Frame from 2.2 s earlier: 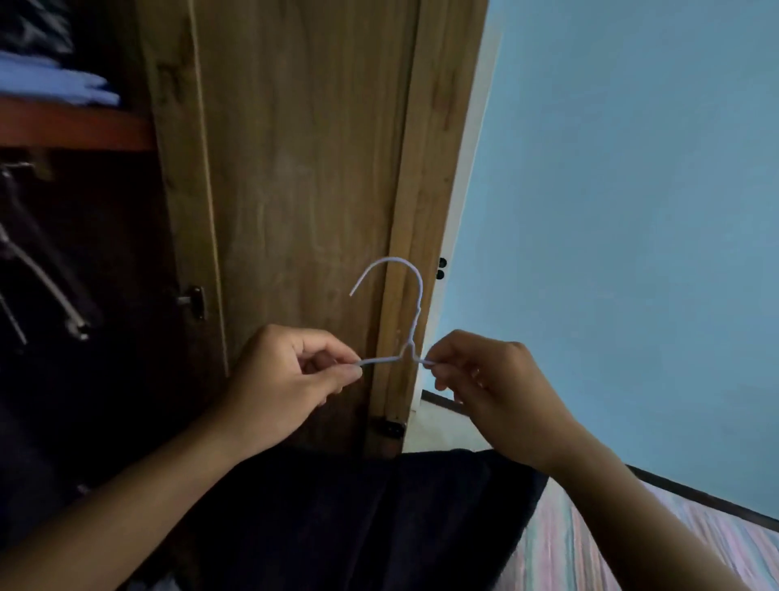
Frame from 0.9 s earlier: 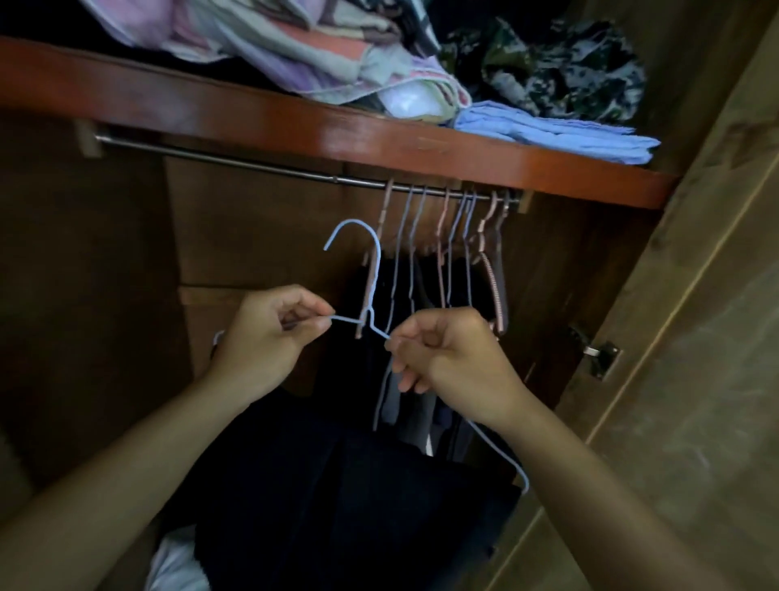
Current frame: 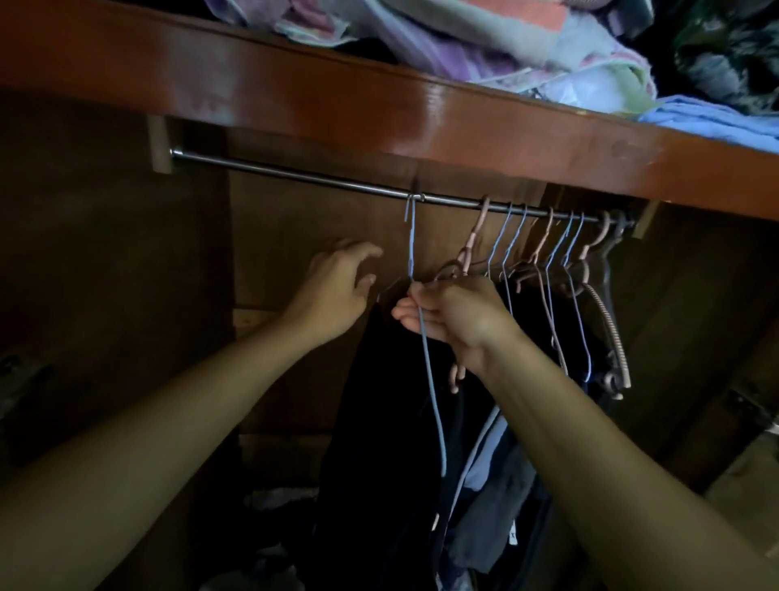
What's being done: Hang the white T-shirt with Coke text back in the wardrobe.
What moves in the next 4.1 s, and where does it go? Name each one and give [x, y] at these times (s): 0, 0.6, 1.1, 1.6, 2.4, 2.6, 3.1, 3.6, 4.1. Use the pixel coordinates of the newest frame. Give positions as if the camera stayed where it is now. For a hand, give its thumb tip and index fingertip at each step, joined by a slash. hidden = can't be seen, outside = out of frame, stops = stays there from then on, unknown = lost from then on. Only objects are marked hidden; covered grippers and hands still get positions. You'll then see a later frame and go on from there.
black pants on wire hanger: [383, 451] [402, 399] [394, 406] [404, 454] [404, 454] [404, 454] [404, 454] hidden hidden
left hand: [368, 273]/[380, 247] [378, 252]/[372, 187] [429, 278]/[417, 278] [443, 319]/[429, 307] [502, 360]/[495, 355] [597, 430]/[579, 406] outside outside unknown
right hand: [409, 290]/[405, 295] [446, 234]/[444, 236] [438, 268]/[434, 263] [452, 297]/[450, 299] [541, 380]/[536, 373] [631, 443]/[621, 429] outside unknown

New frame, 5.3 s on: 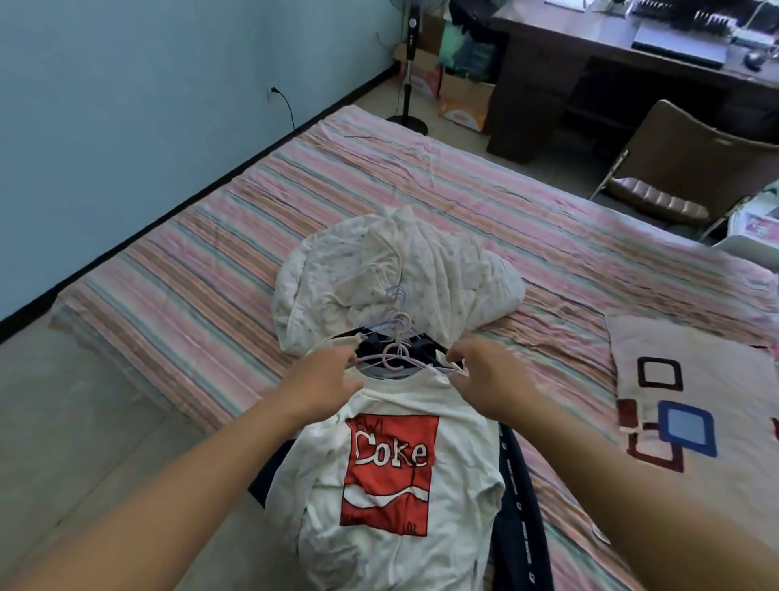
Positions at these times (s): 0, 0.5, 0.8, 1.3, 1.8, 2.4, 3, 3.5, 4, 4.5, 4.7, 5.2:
white Coke T-shirt on hanger: [389, 475] [389, 475] [389, 475] [389, 475] [390, 454] [390, 447] [373, 464] outside hidden hidden hidden hidden
left hand: [362, 376]/[356, 361] [364, 381]/[358, 368] [364, 385]/[358, 375] [360, 388]/[353, 361] [354, 381]/[353, 368] [352, 378]/[352, 387] [324, 384]/[324, 389] [76, 495]/[60, 511] unknown
right hand: [450, 370]/[448, 355] [438, 384]/[436, 372] [435, 390]/[433, 379] [431, 388]/[434, 358] [429, 381]/[432, 375] [436, 385]/[439, 391] [430, 379]/[423, 372] [307, 435]/[288, 459] unknown

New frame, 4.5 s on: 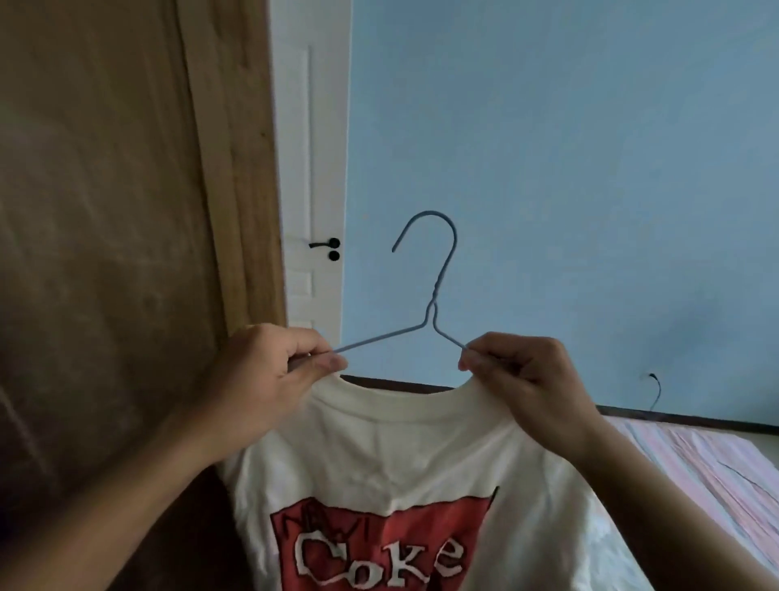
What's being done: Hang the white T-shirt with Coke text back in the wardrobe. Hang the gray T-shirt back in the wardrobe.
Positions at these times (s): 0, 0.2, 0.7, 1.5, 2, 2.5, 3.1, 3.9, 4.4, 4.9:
white Coke T-shirt on hanger: [389, 536] [344, 539] outside hidden hidden hidden hidden hidden hidden hidden
left hand: [348, 353]/[337, 363] [274, 365]/[276, 377] outside unknown
right hand: [467, 358]/[466, 378] [403, 346]/[403, 368] [148, 380]/[141, 405] unknown

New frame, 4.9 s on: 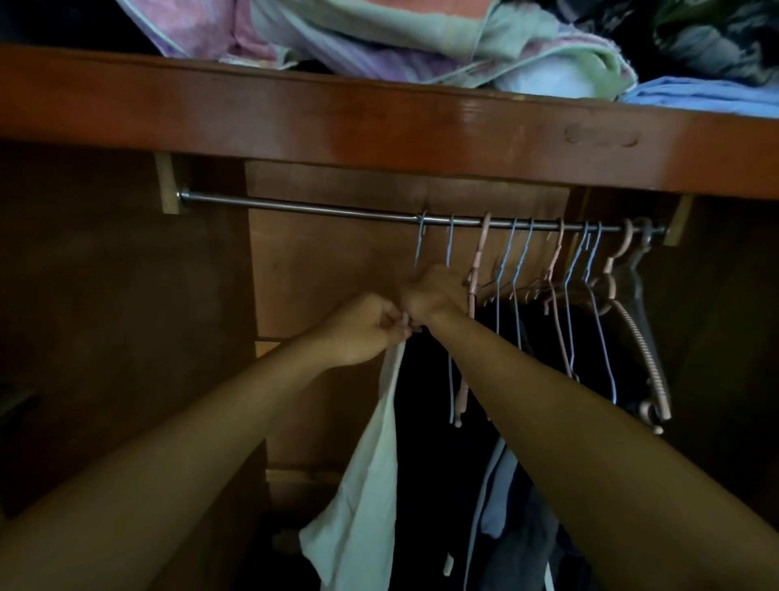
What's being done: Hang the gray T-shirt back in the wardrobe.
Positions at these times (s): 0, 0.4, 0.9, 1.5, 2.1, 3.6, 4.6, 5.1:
white Coke T-shirt on hanger: [365, 487] [381, 483] stops
left hand: [409, 331]/[405, 334] [393, 308]/[389, 294] [386, 325]/[378, 302] [586, 453]/[561, 424] unknown
right hand: [403, 287]/[411, 286] [416, 307]/[416, 311] [454, 341]/[454, 334] [714, 531]/[699, 490] unknown

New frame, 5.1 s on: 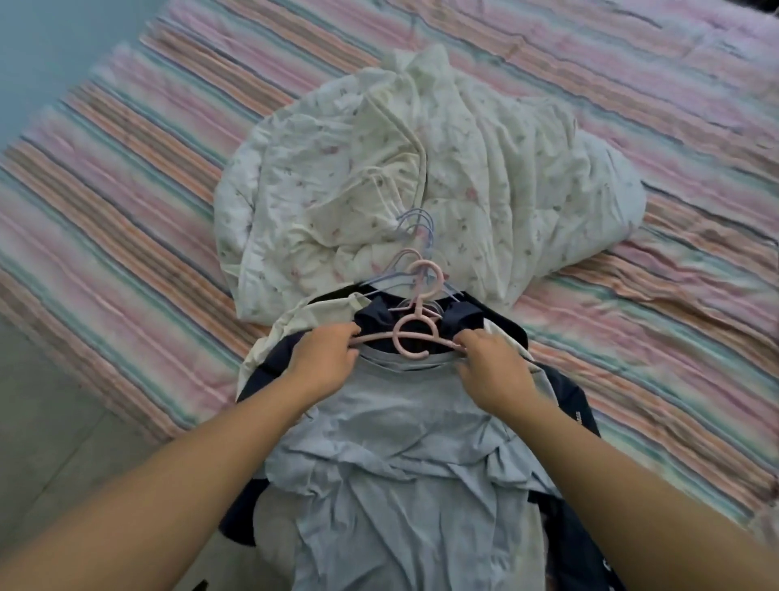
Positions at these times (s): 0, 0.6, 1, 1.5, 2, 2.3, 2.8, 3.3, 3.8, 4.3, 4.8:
gray T-shirt on pink hanger: [408, 469] [401, 486] outside hidden hidden hidden hidden hidden hidden hidden hidden
left hand: [357, 346]/[360, 328] [342, 365]/[346, 361] [270, 423]/[269, 424] unknown
right hand: [458, 359]/[455, 345] [455, 358]/[456, 357] [455, 403]/[455, 403] unknown

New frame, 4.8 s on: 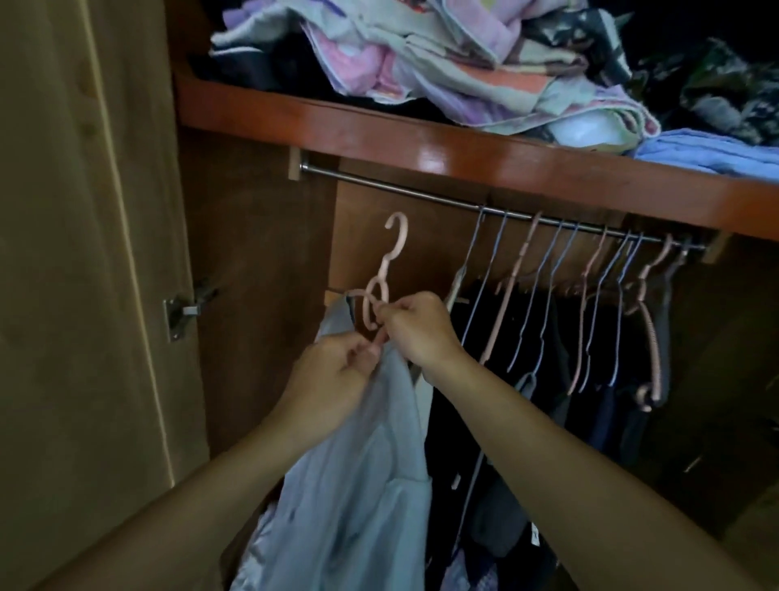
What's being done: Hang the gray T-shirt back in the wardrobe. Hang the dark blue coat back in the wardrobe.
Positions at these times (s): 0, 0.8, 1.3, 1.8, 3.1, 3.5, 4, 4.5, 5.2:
gray T-shirt on pink hanger: [359, 487] [348, 378] [384, 373] [377, 375] [442, 467] hidden hidden hidden hidden
left hand: [374, 346]/[380, 371] [383, 288]/[378, 299] [422, 279]/[417, 283] [420, 294]/[416, 294] outside outside unknown
right hand: [377, 304]/[377, 333] [414, 287]/[413, 300] [432, 301]/[440, 309] [449, 306]/[450, 305] outside outside unknown

